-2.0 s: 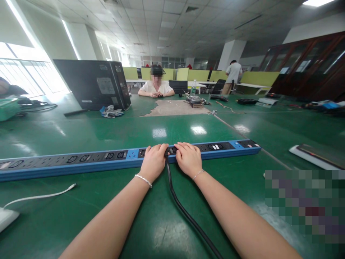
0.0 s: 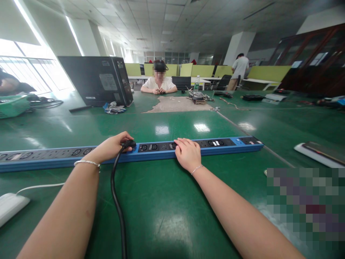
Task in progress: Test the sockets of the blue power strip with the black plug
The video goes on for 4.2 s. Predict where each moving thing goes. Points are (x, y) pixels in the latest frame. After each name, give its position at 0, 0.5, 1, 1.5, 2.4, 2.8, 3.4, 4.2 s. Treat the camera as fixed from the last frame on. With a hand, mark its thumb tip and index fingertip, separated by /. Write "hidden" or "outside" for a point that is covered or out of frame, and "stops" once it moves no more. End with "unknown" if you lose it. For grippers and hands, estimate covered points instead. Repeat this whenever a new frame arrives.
black plug with cable: (130, 144) (131, 148) (131, 148) (131, 149) (102, 136) (97, 145) (94, 145) (96, 148)
left hand: (135, 149)/(132, 142) (135, 152)/(134, 145) (136, 151)/(133, 144) (136, 151)/(134, 145) (106, 138)/(101, 132) (100, 145)/(97, 139) (96, 147)/(94, 141) (100, 151)/(99, 144)

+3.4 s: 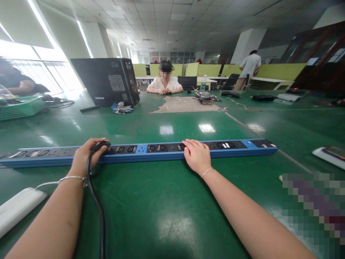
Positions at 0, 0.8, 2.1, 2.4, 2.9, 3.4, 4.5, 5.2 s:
black plug with cable: (105, 145) (107, 147) (107, 149) (107, 149) (107, 149) (105, 148) (83, 139) (137, 144)
left hand: (106, 147)/(104, 140) (110, 151)/(109, 143) (111, 153)/(109, 145) (111, 153)/(109, 145) (110, 152)/(109, 145) (107, 150)/(105, 142) (88, 143)/(85, 134) (140, 147)/(140, 138)

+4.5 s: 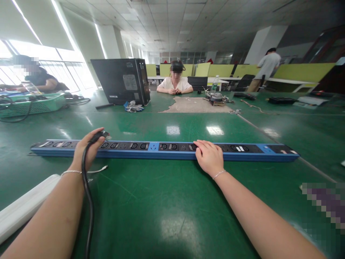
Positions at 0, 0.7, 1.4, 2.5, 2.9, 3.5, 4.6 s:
black plug with cable: (102, 134) (150, 142) (151, 142) (152, 146) (153, 146) (154, 145) (152, 134)
left hand: (106, 138)/(103, 129) (153, 145)/(152, 136) (151, 145)/(153, 136) (148, 147)/(153, 138) (154, 147)/(152, 141) (154, 149)/(151, 141) (151, 140)/(147, 133)

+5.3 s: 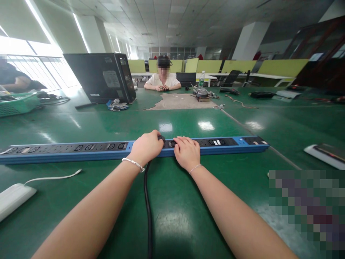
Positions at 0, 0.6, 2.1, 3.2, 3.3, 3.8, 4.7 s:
left hand: (160, 139)/(159, 138) (166, 141)/(164, 138) (165, 144)/(163, 141) (166, 144)/(165, 141) (166, 144)/(164, 140) (158, 150)/(157, 140) (154, 152)/(157, 141)
right hand: (176, 144)/(173, 140) (176, 144)/(173, 140) (176, 144)/(173, 140) (172, 149)/(171, 141) (172, 149)/(171, 141) (174, 150)/(173, 141) (162, 146)/(164, 137)

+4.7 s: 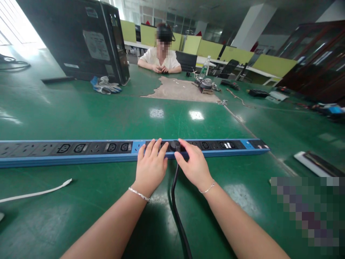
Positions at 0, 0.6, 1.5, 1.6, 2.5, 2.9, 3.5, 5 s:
black plug with cable: (176, 146) (174, 145) (176, 145) (176, 145) (231, 142) (221, 142) (219, 144) (217, 143)
right hand: (177, 152)/(177, 140) (174, 150)/(173, 146) (177, 150)/(177, 142) (177, 150)/(178, 142) (233, 145)/(232, 139) (223, 145)/(223, 140) (219, 147)/(220, 143) (219, 147)/(220, 143)

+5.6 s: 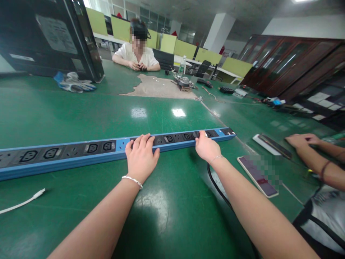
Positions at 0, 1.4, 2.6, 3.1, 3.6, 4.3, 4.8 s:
black plug with cable: (197, 135) (224, 132) (224, 130) (222, 133) (221, 132) stops
right hand: (198, 139)/(200, 135) (219, 133)/(219, 136) (216, 131)/(218, 134) (212, 131)/(218, 137) stops

